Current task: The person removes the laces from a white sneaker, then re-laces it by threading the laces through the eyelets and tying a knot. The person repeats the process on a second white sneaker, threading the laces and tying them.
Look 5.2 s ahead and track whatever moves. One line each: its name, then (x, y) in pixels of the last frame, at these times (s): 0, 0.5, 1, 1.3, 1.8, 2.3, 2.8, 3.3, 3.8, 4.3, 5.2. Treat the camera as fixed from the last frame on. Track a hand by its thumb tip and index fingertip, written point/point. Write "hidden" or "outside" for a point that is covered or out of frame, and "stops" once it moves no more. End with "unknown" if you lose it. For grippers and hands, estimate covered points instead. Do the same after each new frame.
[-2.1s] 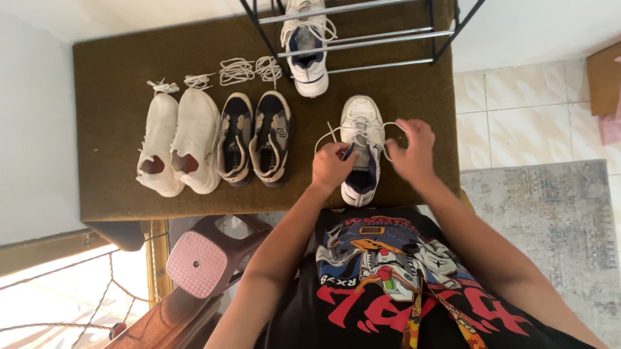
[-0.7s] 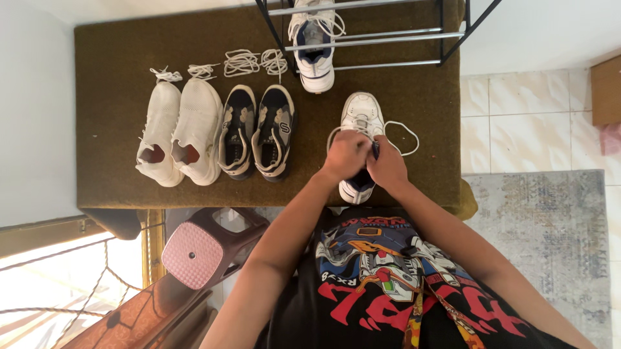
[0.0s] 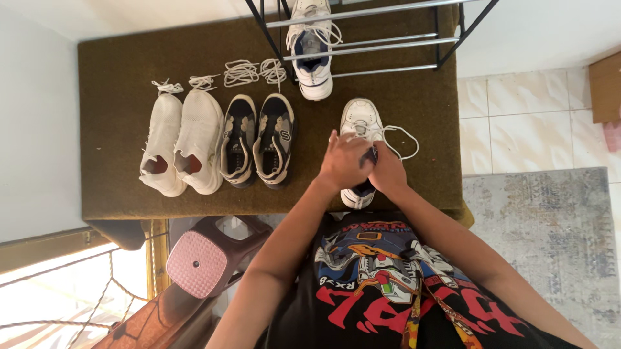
left hand: (366, 162)/(368, 142) (319, 127)/(325, 132) (364, 158)/(368, 144) (363, 161)/(361, 153) (364, 156)/(363, 155) (329, 139)/(333, 149) (354, 164)/(346, 141) (346, 158)/(342, 144) stops
right hand: (369, 159)/(374, 145) (369, 160)/(375, 146) (364, 158)/(371, 144) (364, 158)/(370, 145) (365, 157)/(372, 146) (368, 159)/(375, 144) (364, 149)/(356, 135) (366, 134)/(364, 133) (354, 142)/(350, 131) (360, 143)/(353, 133) (356, 144)/(354, 138)

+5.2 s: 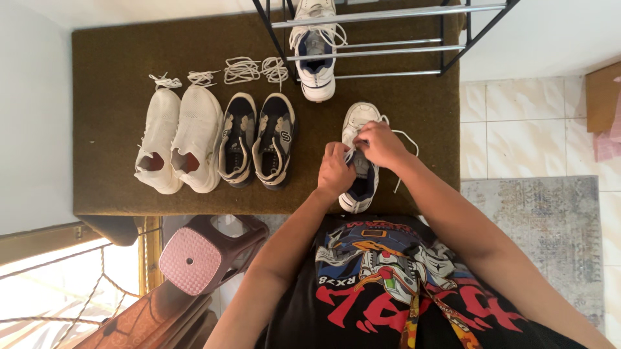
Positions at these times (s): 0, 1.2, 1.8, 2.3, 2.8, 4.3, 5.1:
white shoelace: (375, 136) (377, 138) (380, 136) (384, 131) (391, 134) stops
left hand: (351, 162)/(347, 148) (352, 147)/(349, 146) (351, 149)/(348, 147) (352, 150)/(350, 146) (354, 152)/(356, 140) (360, 159)/(357, 145) (364, 153)/(368, 149)
right hand: (358, 147)/(356, 140) (384, 127)/(385, 121) (364, 143)/(362, 140) (362, 144)/(356, 135) (398, 133)/(401, 123) (364, 157)/(366, 148) (367, 156)/(367, 146)

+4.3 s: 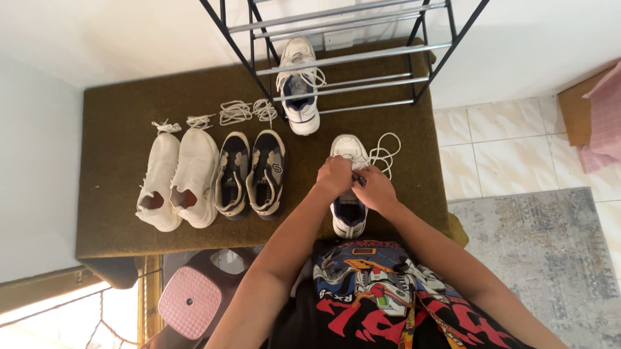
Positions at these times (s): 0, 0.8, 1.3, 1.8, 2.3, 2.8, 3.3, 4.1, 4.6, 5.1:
white shoelace: (377, 158) (379, 158) (374, 157) (368, 158) (359, 156) stops
left hand: (350, 184)/(346, 172) (353, 178)/(357, 174) (338, 161)/(342, 151) (331, 156)/(333, 155) (336, 161)/(332, 149) (326, 154)/(328, 155) (330, 159)/(330, 162) (332, 153)/(326, 162) (335, 150)/(334, 161) (338, 158)/(335, 152)

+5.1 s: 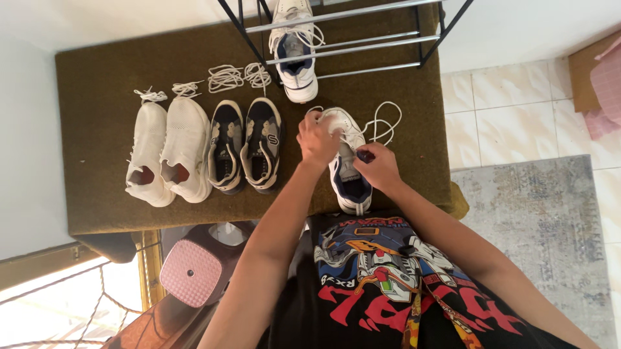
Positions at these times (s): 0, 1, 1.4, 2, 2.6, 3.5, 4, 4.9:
white shoelace: (359, 131) (357, 132) (352, 131) (344, 133) (349, 133) (356, 129) (353, 124) (357, 120)
left hand: (337, 132)/(334, 126) (345, 147)/(349, 146) (318, 135)/(315, 133) (338, 153)/(322, 135) (339, 152)/(333, 134) (342, 147)/(343, 139) (344, 123)/(348, 125) (344, 131)/(345, 135)
right hand: (356, 160)/(358, 151) (355, 160)/(354, 151) (351, 160)/(355, 151) (341, 152)/(337, 142) (356, 129)/(350, 137) (362, 124)/(359, 125) (359, 136)/(353, 124) (358, 128)/(355, 126)

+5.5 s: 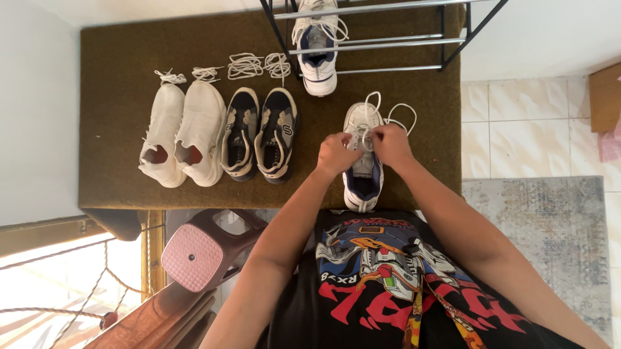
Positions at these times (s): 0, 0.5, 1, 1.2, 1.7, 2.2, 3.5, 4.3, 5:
white shoelace: (377, 118) (400, 111) (391, 115) (391, 115) (390, 121) (388, 123) (349, 125) (362, 124) (368, 122)
left hand: (361, 152)/(349, 135) (359, 147)/(357, 138) (365, 150)/(367, 142) (364, 155)/(364, 147) (363, 144)/(357, 146) (357, 150)/(361, 143) (349, 124)/(350, 135) (360, 141)/(359, 149) (360, 147)/(343, 157)
right hand: (372, 134)/(371, 131) (405, 115)/(401, 113) (369, 148)/(379, 139) (369, 156)/(375, 138) (365, 149)/(364, 145) (353, 144)/(353, 140) (361, 145)/(359, 144) (365, 148)/(362, 135) (437, 167)/(447, 155)

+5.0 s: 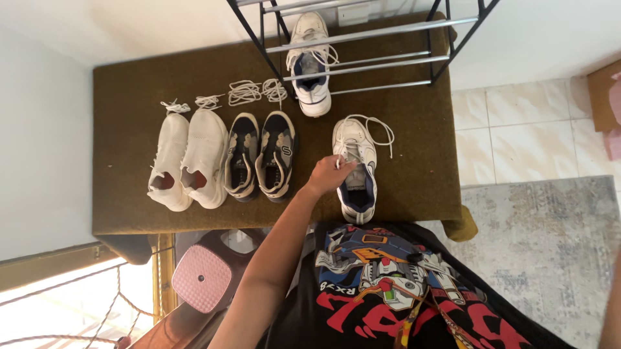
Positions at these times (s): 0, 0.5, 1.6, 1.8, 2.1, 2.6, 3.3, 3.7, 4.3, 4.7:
white shoelace: (360, 140) (359, 140) (361, 143) (351, 143) (339, 146) (349, 144) (353, 143) (350, 146) (342, 142) (344, 152)
left hand: (354, 164)/(338, 174) (353, 168)/(341, 174) (352, 172)/(337, 177) (343, 158)/(330, 165) (319, 150)/(315, 146) (344, 162)/(341, 148) (349, 156)/(341, 165) (346, 146)/(340, 162) (343, 127)/(347, 136) (340, 161)/(333, 166)
right hand: (422, 182)/(430, 170) (461, 199)/(470, 189) (452, 149)/(454, 151) (434, 136)/(435, 139) (360, 164)/(359, 156) (356, 164)/(356, 160) (357, 163)/(358, 152) stops

